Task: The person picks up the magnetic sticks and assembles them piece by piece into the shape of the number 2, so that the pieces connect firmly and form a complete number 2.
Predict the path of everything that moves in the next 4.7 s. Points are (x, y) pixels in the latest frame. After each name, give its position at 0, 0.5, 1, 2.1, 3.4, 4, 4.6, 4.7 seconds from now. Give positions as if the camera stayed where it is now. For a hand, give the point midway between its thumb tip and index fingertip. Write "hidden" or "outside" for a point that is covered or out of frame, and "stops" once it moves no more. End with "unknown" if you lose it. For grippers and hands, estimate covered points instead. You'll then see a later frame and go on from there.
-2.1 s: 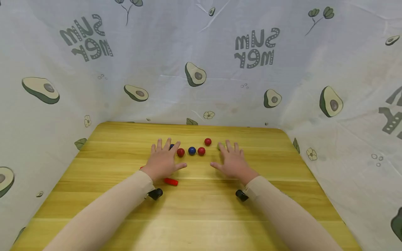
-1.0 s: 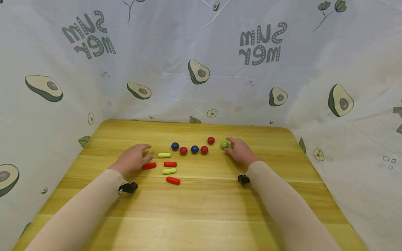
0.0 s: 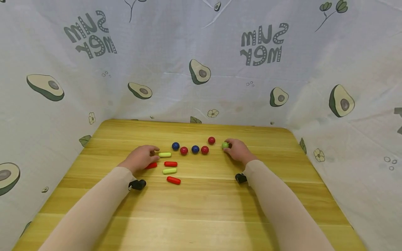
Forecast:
green magnetic ball: (225, 146) (227, 148) (230, 151) (228, 154) (226, 155) (225, 156) stops
yellow-green magnetic stick: (165, 155) (165, 155) (165, 155) (180, 151) (207, 156) (211, 156) stops
left hand: (166, 155) (168, 157) (168, 157) (184, 154) (212, 158) (216, 158) stops
right hand: (232, 146) (234, 148) (237, 152) (234, 154) (233, 157) (231, 159) stops

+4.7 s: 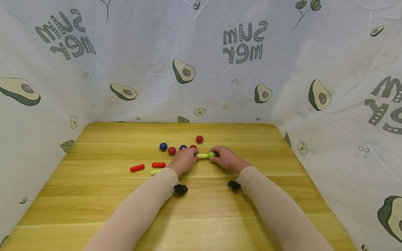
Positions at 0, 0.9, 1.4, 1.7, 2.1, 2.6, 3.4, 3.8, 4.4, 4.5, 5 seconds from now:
blue magnetic ball: (163, 147) (163, 147) (163, 147) (163, 147) (163, 147) (163, 148) (162, 148) (163, 147) (161, 146) (163, 147) (170, 155)
left hand: (206, 157) (199, 149) (180, 144) (174, 147) (171, 147) (170, 147) (170, 147) (171, 147) (169, 147) (171, 148) (179, 156)

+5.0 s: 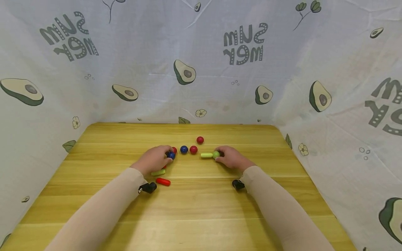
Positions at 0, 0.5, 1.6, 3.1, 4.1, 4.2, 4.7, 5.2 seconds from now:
blue magnetic ball: (171, 155) (180, 160) (194, 160) (191, 159) stops
left hand: (180, 156) (189, 161) (203, 161) (201, 160) (180, 159) (171, 159) (145, 168) (145, 170)

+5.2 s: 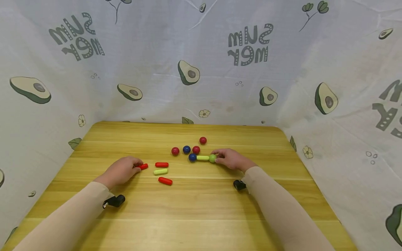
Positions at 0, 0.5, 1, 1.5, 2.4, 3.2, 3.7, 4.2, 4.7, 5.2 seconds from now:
red magnetic stick: (143, 167) (143, 167) (143, 167) (150, 159) (188, 162) (205, 165) (209, 166) stops
left hand: (148, 169) (148, 169) (148, 169) (155, 162) (196, 164) (213, 167) (217, 167) (218, 167) stops

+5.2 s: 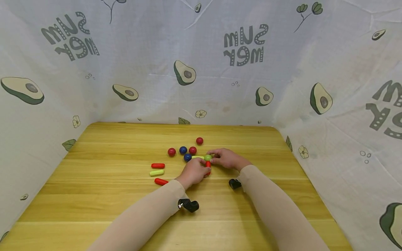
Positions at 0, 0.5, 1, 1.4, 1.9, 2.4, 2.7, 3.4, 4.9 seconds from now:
left hand: (216, 169) (217, 169) (216, 169) (215, 168) (197, 153) (181, 150) (180, 151) stops

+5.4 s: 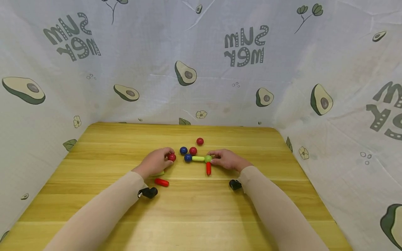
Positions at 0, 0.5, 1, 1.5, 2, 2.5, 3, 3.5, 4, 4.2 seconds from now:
red magnetic ball: (171, 158) (182, 168) (189, 173) (197, 177) (204, 180) (207, 178) (208, 178) (210, 178) (213, 178) (214, 178)
left hand: (181, 159) (192, 170) (199, 176) (207, 179) (212, 183) (216, 181) (216, 181) (217, 181) (209, 169) (201, 161)

